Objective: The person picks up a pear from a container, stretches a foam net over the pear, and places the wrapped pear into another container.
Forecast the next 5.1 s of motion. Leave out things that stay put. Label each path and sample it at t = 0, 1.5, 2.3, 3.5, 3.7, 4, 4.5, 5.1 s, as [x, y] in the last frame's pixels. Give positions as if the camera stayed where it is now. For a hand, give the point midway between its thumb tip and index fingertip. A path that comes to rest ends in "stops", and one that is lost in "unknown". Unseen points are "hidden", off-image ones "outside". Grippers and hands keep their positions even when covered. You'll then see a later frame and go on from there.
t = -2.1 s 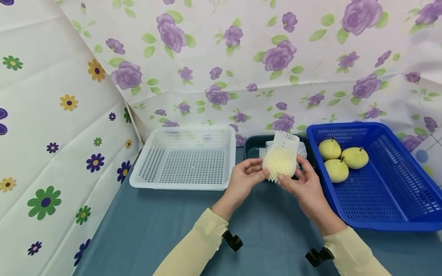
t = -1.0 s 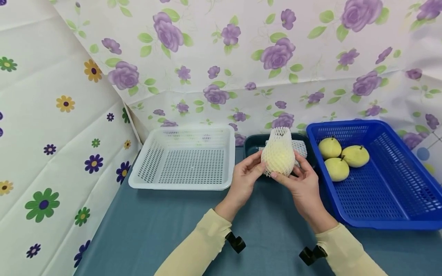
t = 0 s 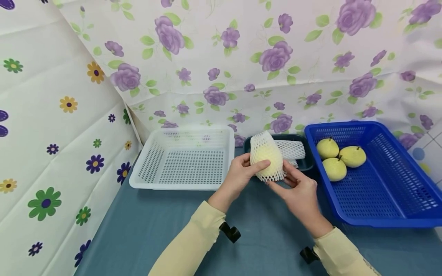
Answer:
yellow pear wrapped in white foam net: [267, 159] [227, 152] [205, 154] [211, 164] [214, 167] stops
left hand: [262, 157] [226, 153] [205, 155] [211, 166] [213, 167] [214, 167] [213, 171] [211, 167]
right hand: [272, 169] [242, 172] [226, 174] stops

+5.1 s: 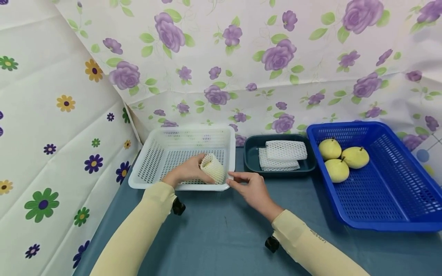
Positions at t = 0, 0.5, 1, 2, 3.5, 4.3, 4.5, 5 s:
left hand: [212, 167] [209, 152] [214, 138] [255, 165] [309, 167] [324, 173] stops
right hand: [225, 176] [225, 176] [235, 167] [263, 172] [339, 152] [334, 162] [332, 165] [328, 167]

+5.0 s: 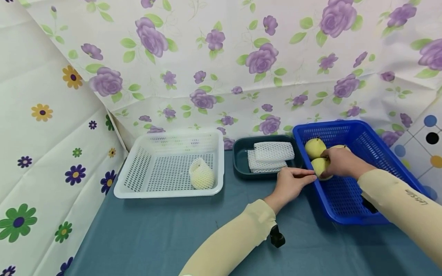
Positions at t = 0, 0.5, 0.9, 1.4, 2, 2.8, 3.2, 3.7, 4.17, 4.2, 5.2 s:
yellow pear: [322, 169] [322, 170] [323, 172] [323, 175] [328, 165] [304, 158] [287, 168] [276, 179] [268, 186] [268, 186] [260, 195]
left hand: [310, 173] [310, 173] [311, 173] [310, 174] [310, 174] [274, 159] [257, 159] [248, 170] [255, 181] [255, 182] [254, 195]
right hand: [314, 166] [313, 169] [314, 172] [316, 176] [320, 164] [296, 158] [278, 167] [268, 179] [261, 186] [261, 186] [256, 193]

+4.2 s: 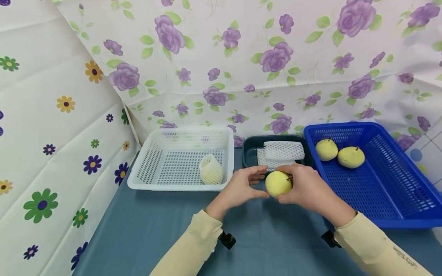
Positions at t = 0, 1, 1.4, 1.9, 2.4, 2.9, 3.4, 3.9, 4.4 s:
yellow pear: [278, 184] [269, 193] stops
left hand: [265, 179] [263, 192] [264, 196] [264, 196] [262, 194] [252, 179] [244, 167] [248, 165] [251, 166]
right hand: [271, 184] [266, 191] [266, 194] [266, 193] [266, 192] [268, 192] [275, 175] [275, 160] [275, 154]

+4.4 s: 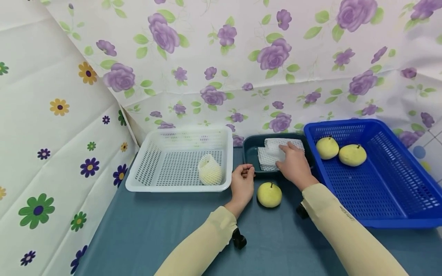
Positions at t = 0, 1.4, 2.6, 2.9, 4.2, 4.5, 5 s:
white foam net sleeve: [283, 146] [283, 143] [277, 128] [284, 122] [271, 152] [272, 157] [278, 164]
left hand: [250, 166] [250, 166] [250, 166] [250, 166] [254, 152] [254, 152] [263, 156]
right hand: [274, 153] [281, 150] [282, 135] [288, 131] [270, 166] [275, 166] [270, 162]

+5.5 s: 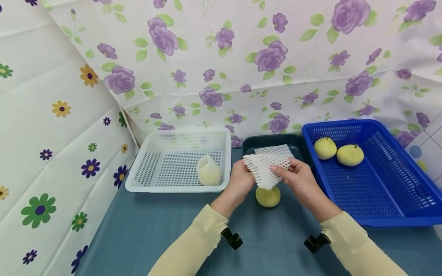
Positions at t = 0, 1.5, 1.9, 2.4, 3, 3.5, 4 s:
white foam net sleeve: [267, 169] [278, 175] [272, 175] [270, 180] [270, 184] stops
left hand: [261, 164] [260, 168] [259, 169] [257, 175] [256, 177] stops

